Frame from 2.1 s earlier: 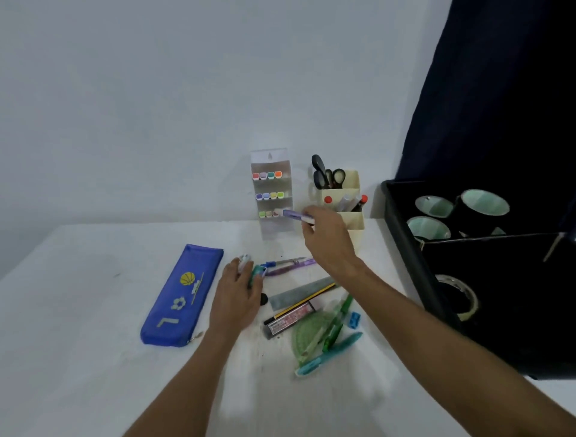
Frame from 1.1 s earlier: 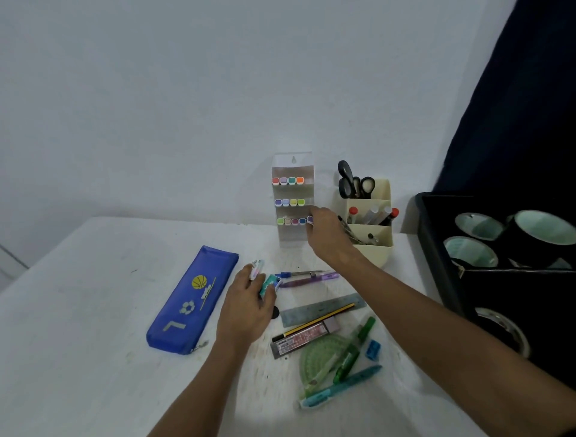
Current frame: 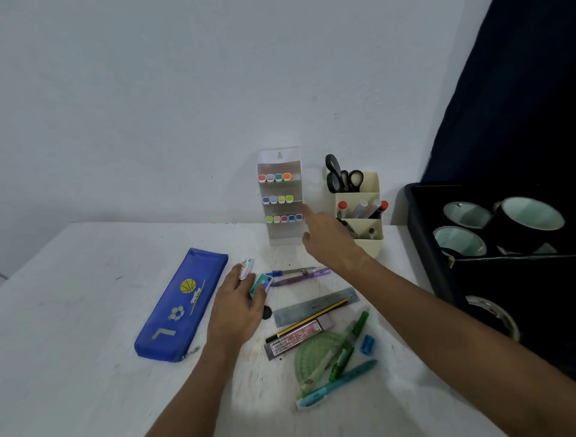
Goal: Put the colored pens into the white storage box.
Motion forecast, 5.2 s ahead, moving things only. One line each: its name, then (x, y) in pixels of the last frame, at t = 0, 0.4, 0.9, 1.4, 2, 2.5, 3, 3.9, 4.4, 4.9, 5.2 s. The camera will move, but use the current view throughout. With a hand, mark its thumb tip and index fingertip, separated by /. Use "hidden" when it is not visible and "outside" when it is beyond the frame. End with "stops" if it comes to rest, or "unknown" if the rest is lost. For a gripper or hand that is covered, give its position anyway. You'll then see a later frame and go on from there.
white eraser with red label: (247, 268) (247, 268) (247, 268) (247, 268) (248, 268) (245, 269) (244, 274) (252, 288) stops
teal and blue eraser: (262, 283) (262, 283) (262, 283) (262, 283) (262, 283) (260, 285) (256, 285) (279, 292) (279, 290) (279, 288) (285, 281)
purple mechanical pen: (301, 277) (301, 277) (301, 277) (301, 277) (300, 279) (288, 268) stops
left hand: (258, 284)/(255, 273) (258, 286)/(254, 277) (259, 283)/(253, 268) (247, 282)/(242, 268) (253, 284)/(246, 250) (251, 285)/(249, 265) (255, 289)/(246, 264) (262, 307)/(259, 281) (258, 301)/(256, 274) (260, 303)/(256, 268) (261, 300)/(245, 265)
right hand: (308, 229)/(300, 207) (345, 240)/(349, 232) (342, 244)/(340, 233) (301, 277)/(291, 267) (306, 279)/(295, 272) (257, 299)/(270, 278) (250, 300)/(267, 276) (270, 305)/(280, 278) (274, 304)/(278, 280) (272, 302)/(277, 276) (281, 298)/(283, 268)

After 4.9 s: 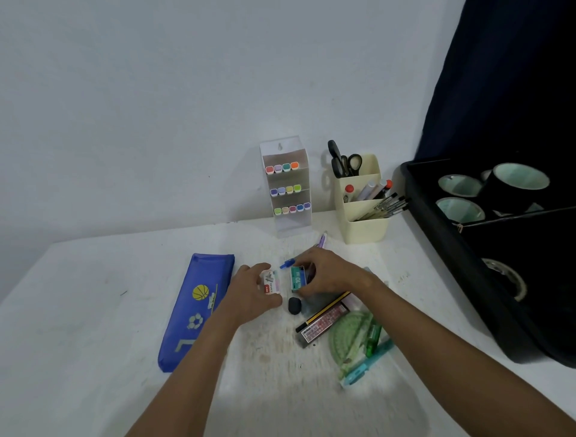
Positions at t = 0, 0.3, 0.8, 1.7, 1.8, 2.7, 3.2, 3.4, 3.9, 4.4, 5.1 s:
white eraser with red label: (270, 282) (271, 282) (283, 235) (288, 223) stops
teal and blue eraser: (298, 278) (304, 270) (301, 234) (299, 220) stops
left hand: (281, 295)/(270, 262) (282, 291)/(259, 260) (288, 244)/(278, 235) (288, 227)/(288, 226) (289, 230)/(288, 226) (297, 241)/(293, 225) (299, 242)/(293, 230) (297, 241)/(292, 228) (298, 241)/(292, 226) (299, 244)/(292, 233) (290, 238)/(286, 232)
right hand: (294, 291)/(293, 266) (302, 286)/(298, 257) (297, 246)/(297, 224) (303, 229)/(301, 227) (305, 232)/(300, 225) (304, 240)/(300, 219) (300, 241)/(300, 227) (304, 241)/(300, 223) (306, 240)/(302, 219) (295, 244)/(299, 224) (305, 236)/(300, 221)

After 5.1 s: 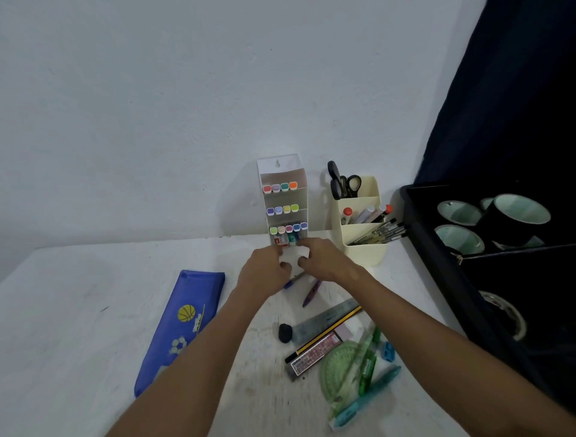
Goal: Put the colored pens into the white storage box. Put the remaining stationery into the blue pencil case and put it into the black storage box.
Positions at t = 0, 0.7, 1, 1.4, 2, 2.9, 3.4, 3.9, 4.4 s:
blue pencil case: (180, 329) (180, 329) (180, 329) (180, 329) (180, 329) (180, 329) (180, 329) (180, 329) (180, 357)
metal compass with blue tip: (293, 280) (293, 280) (293, 280) (293, 280) (303, 292) (311, 303) stops
purple mechanical pen: (311, 292) (311, 292) (311, 292) (317, 288) (316, 289) (335, 292) stops
gray translucent ruler: (325, 321) (325, 321) (325, 321) (325, 321) (325, 321) (331, 326) (337, 308) (330, 297) (334, 308)
left hand: (284, 260)/(280, 252) (280, 224)/(277, 219) (291, 231)/(282, 220) (287, 268)/(281, 254) (284, 292)/(284, 286) (309, 327)/(303, 327) (309, 307)/(311, 308) (299, 293)/(299, 292) (227, 304)/(214, 305)
right hand: (300, 258)/(295, 242) (302, 236)/(298, 228) (307, 246)/(300, 224) (330, 267)/(318, 258) (331, 287)/(321, 273) (353, 317)/(347, 313) (357, 294)/(349, 284) (355, 292)/(350, 281) (286, 292)/(282, 285)

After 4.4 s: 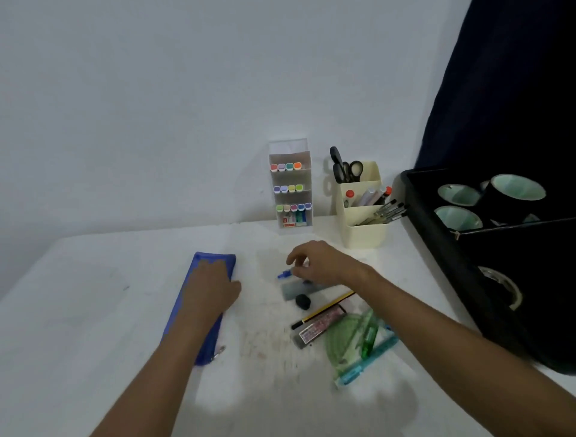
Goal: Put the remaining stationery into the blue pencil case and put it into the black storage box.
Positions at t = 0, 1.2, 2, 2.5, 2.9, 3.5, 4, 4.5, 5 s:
blue pencil case: (200, 308) (404, 278) (424, 281) (420, 277) (425, 286) (421, 283) (421, 282) (421, 280) (429, 285)
metal compass with blue tip: (288, 273) (288, 273) (307, 261) (318, 254) (412, 271) (417, 273) stops
purple mechanical pen: (338, 271) (338, 271) (338, 271) (338, 271) (338, 271) (338, 271) (348, 266) (387, 266) hidden
gray translucent ruler: (306, 287) (306, 287) (306, 287) (306, 287) (316, 287) (332, 285) (332, 273) (387, 275) (412, 281)
left hand: (238, 280)/(226, 281) (365, 254)/(360, 227) (323, 267)/(320, 258) (307, 258)/(306, 262) (411, 263)/(413, 265) (339, 284)/(329, 262) (338, 274)/(335, 272) (394, 265)/(395, 271) (410, 262)/(419, 263)
right hand: (292, 268)/(288, 262) (462, 277)/(457, 286) (430, 253)/(421, 232) (429, 241)/(419, 220) (432, 241)/(421, 227) (433, 243)/(421, 229) (434, 241)/(423, 230) stops

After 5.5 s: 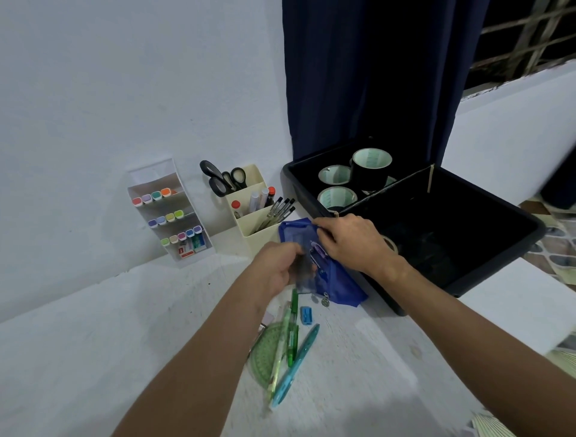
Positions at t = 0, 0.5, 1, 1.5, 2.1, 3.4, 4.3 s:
gray translucent ruler: (303, 264) (306, 237) hidden hidden hidden hidden hidden
yellow and black pencil: hidden hidden hidden (250, 327) (261, 298) hidden hidden
left hand: (305, 257)/(308, 254) (315, 250)/(317, 247) (300, 257)/(306, 252) (267, 301)/(256, 295) (269, 269)/(267, 276) (264, 288)/(263, 281) (287, 326)/(277, 320)
right hand: (318, 226)/(310, 215) (319, 226)/(310, 217) (318, 227)/(309, 216) (317, 228)/(308, 218) (319, 229)/(316, 229) (315, 238)/(312, 237) (315, 235)/(306, 229)

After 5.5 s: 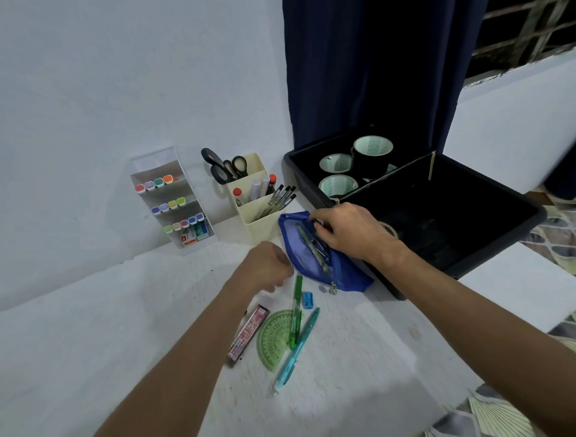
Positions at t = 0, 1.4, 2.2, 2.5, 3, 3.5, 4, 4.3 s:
dark green pen: (295, 312) (285, 259) (316, 242) (317, 238) (318, 239) (318, 239) (318, 239) hidden
teal pen: (297, 350) (297, 350) (297, 350) (297, 350) (297, 350) (294, 345) (288, 266) (313, 247)
left hand: (290, 270)/(289, 271) (287, 247)/(288, 253) (306, 248)/(312, 246) (315, 248)/(326, 244) (281, 266)/(280, 260) (312, 331)/(299, 324) (292, 252)/(292, 258) (303, 237)/(304, 235)

